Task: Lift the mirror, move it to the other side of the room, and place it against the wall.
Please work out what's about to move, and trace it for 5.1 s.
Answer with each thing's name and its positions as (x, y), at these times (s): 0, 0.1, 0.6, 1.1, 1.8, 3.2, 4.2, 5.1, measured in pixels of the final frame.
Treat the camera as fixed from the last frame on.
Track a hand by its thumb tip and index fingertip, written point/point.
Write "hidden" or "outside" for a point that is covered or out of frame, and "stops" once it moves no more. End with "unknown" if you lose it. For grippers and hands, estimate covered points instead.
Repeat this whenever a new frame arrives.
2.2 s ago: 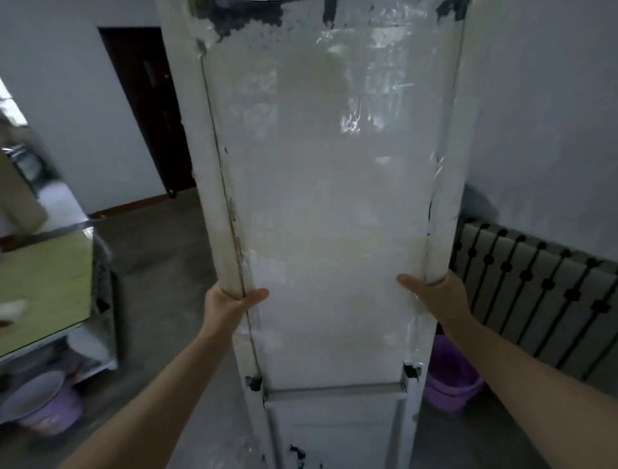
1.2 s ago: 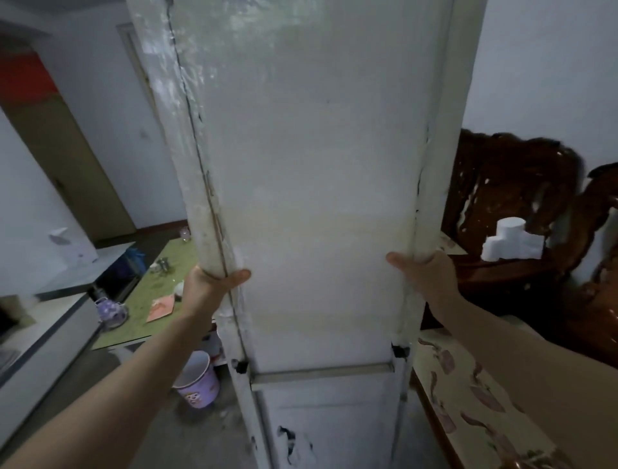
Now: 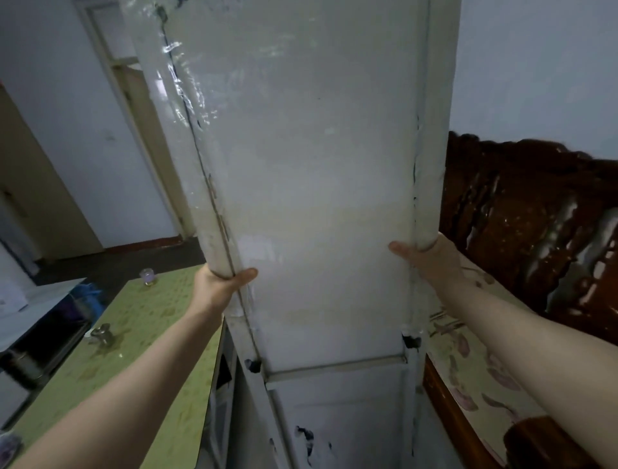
tall cream-framed mirror: (323, 222) (315, 206) (297, 177) (295, 160) (282, 148) (267, 141) (253, 139) (247, 144)
left hand: (257, 272)/(242, 260) (255, 253)/(241, 242) (262, 205)/(252, 200) (271, 177)/(263, 175) (264, 163)/(257, 163) (256, 152)/(251, 152) (250, 147)/(245, 149) (254, 151)/(250, 153)
right hand: (388, 243)/(400, 241) (372, 224)/(384, 221) (334, 183)/(344, 184) (322, 167)/(329, 167) (301, 150)/(307, 151) (282, 144)/(284, 142) (265, 141)/(265, 141) (254, 143)/(249, 145)

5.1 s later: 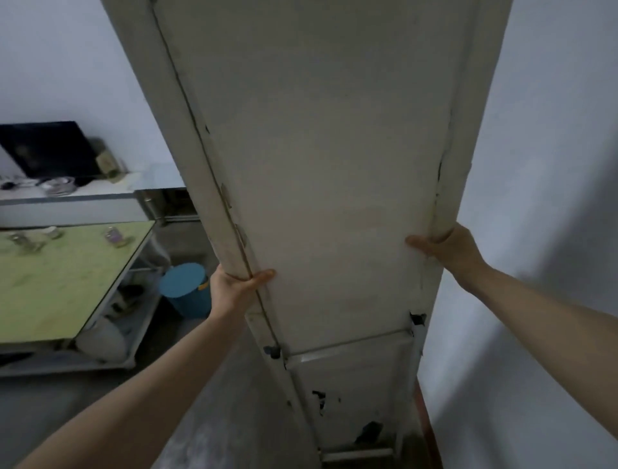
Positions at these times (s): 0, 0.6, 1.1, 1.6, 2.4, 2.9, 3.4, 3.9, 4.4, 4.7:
tall cream-framed mirror: (336, 215) (299, 230) (280, 239) (264, 252) (302, 257) (331, 262) (351, 272) (388, 308) (434, 300) (478, 295)
left hand: (273, 271)/(252, 257) (253, 303)/(228, 295) (249, 317)/(214, 317) (251, 336)/(213, 336) (304, 333)/(280, 328) (325, 344)/(298, 329) (337, 340)/(319, 339) (364, 352)/(366, 342) (432, 376)/(428, 341) (499, 392)/(454, 319)
right hand: (406, 239)/(412, 223) (363, 235)/(371, 227) (341, 228)/(348, 221) (323, 229)/(329, 206) (355, 247)/(353, 211) (373, 263)/(368, 225) (388, 267)/(387, 198) (324, 314)/(371, 201) (460, 258)/(488, 177) (556, 257)/(581, 188)

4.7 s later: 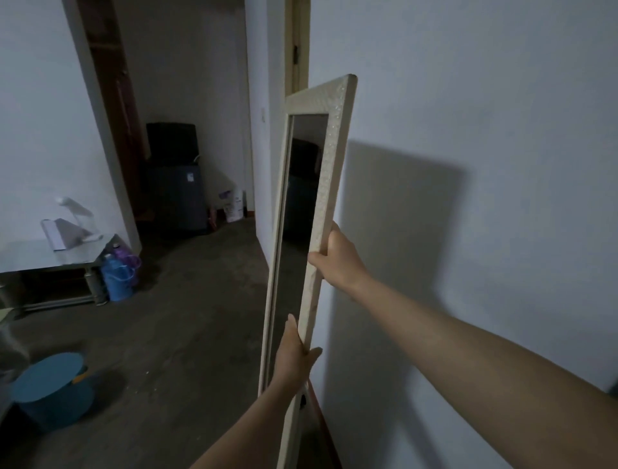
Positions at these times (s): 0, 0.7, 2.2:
tall cream-framed mirror: (293, 285) (310, 291) (342, 291)
left hand: (320, 347)/(295, 312) (335, 354)/(316, 315) (360, 349)/(356, 327)
right hand: (305, 251)/(313, 222) (339, 257)/(348, 251) (391, 257)/(395, 256)

